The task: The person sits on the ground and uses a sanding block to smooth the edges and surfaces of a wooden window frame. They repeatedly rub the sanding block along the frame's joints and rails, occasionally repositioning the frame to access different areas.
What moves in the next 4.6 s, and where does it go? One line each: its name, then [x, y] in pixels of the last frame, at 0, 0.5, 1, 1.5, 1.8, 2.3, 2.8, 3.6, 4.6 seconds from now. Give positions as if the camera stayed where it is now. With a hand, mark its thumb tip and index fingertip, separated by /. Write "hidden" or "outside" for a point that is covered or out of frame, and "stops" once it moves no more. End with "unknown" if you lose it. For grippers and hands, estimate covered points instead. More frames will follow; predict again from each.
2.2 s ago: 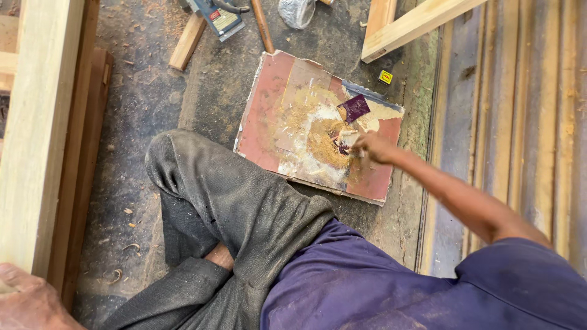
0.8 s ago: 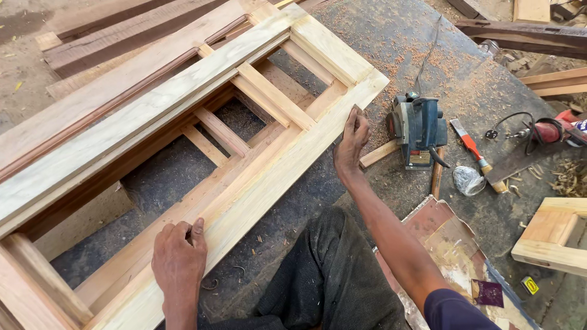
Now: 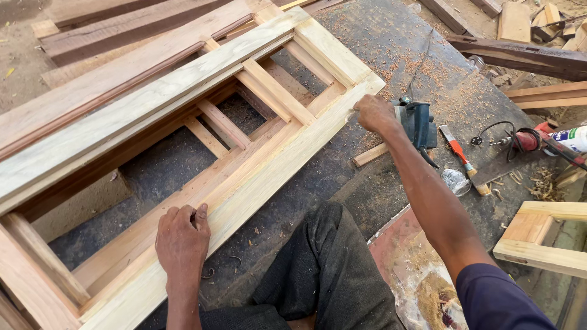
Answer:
small metal putty scraper: [356, 110] [347, 91] [313, 32] [290, 24] [285, 24] [301, 16] [301, 21] [300, 15] [293, 14]
pale wooden window frame: [248, 194] [244, 195] [256, 185] [248, 180] [249, 179] [253, 179] [258, 181] stops
left hand: [205, 209]/[196, 223] [208, 207]/[199, 219] [209, 207]/[203, 223] [213, 202]/[206, 212] [214, 201]/[211, 211] [213, 206]/[209, 216] [217, 207]/[213, 218] stops
right hand: [368, 115]/[356, 115] [348, 94]/[340, 83] [315, 37]/[314, 38] [295, 32]/[294, 28] [288, 35]/[287, 28] [305, 23]/[306, 23] [308, 9]/[303, 14] outside/[294, 4] [294, 17]/[295, 7]

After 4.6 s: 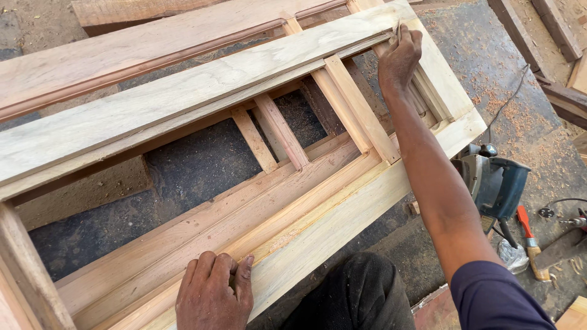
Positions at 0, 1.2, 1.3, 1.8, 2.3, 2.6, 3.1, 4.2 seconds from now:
small metal putty scraper: [397, 33] [398, 22] [394, 17] [402, 23] [407, 33] [406, 26] stops
right hand: [397, 37]/[403, 25] [405, 35]/[398, 36] [403, 29]/[400, 25] [408, 14]/[410, 10] [422, 43]/[408, 43] [413, 42]/[402, 37] [425, 53]/[409, 51] [410, 51]/[407, 49]

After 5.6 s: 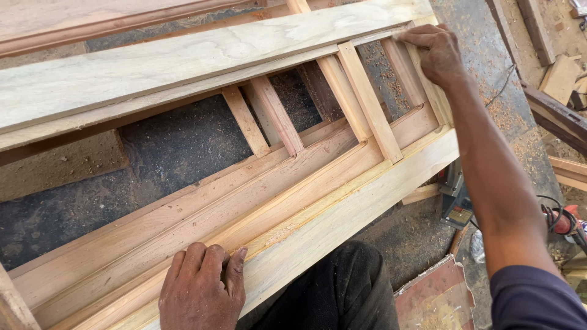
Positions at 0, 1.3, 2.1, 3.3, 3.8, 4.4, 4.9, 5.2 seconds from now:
small metal putty scraper: [409, 34] [419, 13] [397, 30] [384, 46] [365, 76] [383, 69] [404, 91] [400, 57]
right hand: [420, 41]/[401, 43] [424, 22]/[421, 27] [400, 38]/[398, 36] [401, 57]/[386, 49] [370, 93]/[373, 70] [392, 75]/[388, 60] [416, 88]/[405, 80] [409, 70]/[401, 55]

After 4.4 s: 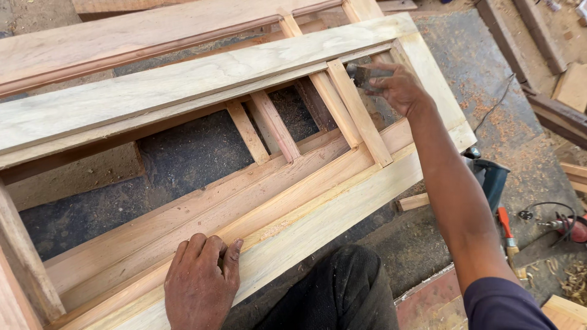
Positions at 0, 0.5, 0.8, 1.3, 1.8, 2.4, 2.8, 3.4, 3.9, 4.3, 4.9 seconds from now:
small metal putty scraper: [363, 75] [383, 93] [375, 64] [329, 62] [339, 70] [330, 68] [342, 71] [332, 67] [328, 68] [341, 76] [348, 62]
right hand: [371, 80]/[367, 67] [393, 90]/[382, 84] [385, 74]/[376, 61] [345, 79]/[330, 63] [365, 74]/[338, 74] [352, 79]/[330, 66] [366, 78]/[341, 71] [351, 74]/[332, 73] [351, 86]/[329, 66] [369, 81]/[338, 81] [373, 74]/[342, 71]

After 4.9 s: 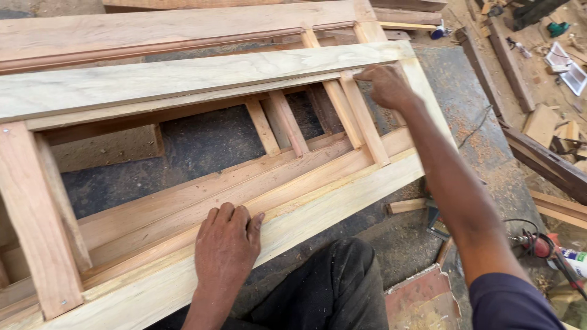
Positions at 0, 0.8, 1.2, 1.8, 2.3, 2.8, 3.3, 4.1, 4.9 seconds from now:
small metal putty scraper: [360, 77] [416, 60] [413, 59] [410, 54] [409, 56] [406, 83] [398, 105] [368, 98] [365, 86]
left hand: [261, 217]/[246, 231] [265, 216]/[248, 228] [264, 215]/[249, 226] [268, 215]/[253, 224] [302, 252]/[263, 207] [299, 252]/[265, 208] [295, 262]/[260, 214] [294, 266]/[258, 217] [293, 251]/[261, 221]
right hand: [380, 88]/[353, 84] [424, 71]/[417, 59] [411, 74]/[408, 65] [414, 77]/[406, 69] [406, 88]/[401, 80] [399, 115]/[401, 106] [399, 116]/[397, 95] [374, 112]/[365, 95] [390, 92]/[366, 88]

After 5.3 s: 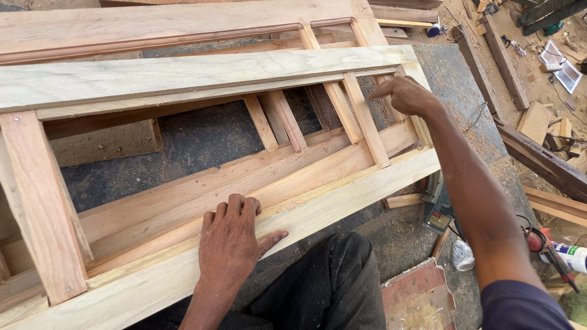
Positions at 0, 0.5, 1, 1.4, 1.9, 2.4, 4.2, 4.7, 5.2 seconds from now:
small metal putty scraper: [379, 93] [351, 76] [353, 80] [352, 78] [350, 80] [355, 81] [368, 268] [360, 257] [318, 262]
pale wooden window frame: [307, 206] [308, 210] [306, 209] [308, 209] [307, 212] [302, 213] [251, 188] [251, 188] [243, 207]
left hand: [287, 241]/[255, 215] [287, 238]/[257, 218] [284, 235]/[256, 217] [283, 236]/[256, 218] [284, 235]/[256, 219] [283, 232]/[254, 217] outside [425, 132]/[420, 127] [381, 81]/[386, 67]
right hand: [393, 92]/[367, 97] [367, 91]/[354, 76] [369, 97]/[349, 86] [376, 89]/[355, 76] [373, 86]/[347, 83] [378, 89]/[351, 84] [378, 277]/[366, 252] [372, 268]/[355, 244] [332, 264]/[313, 251]

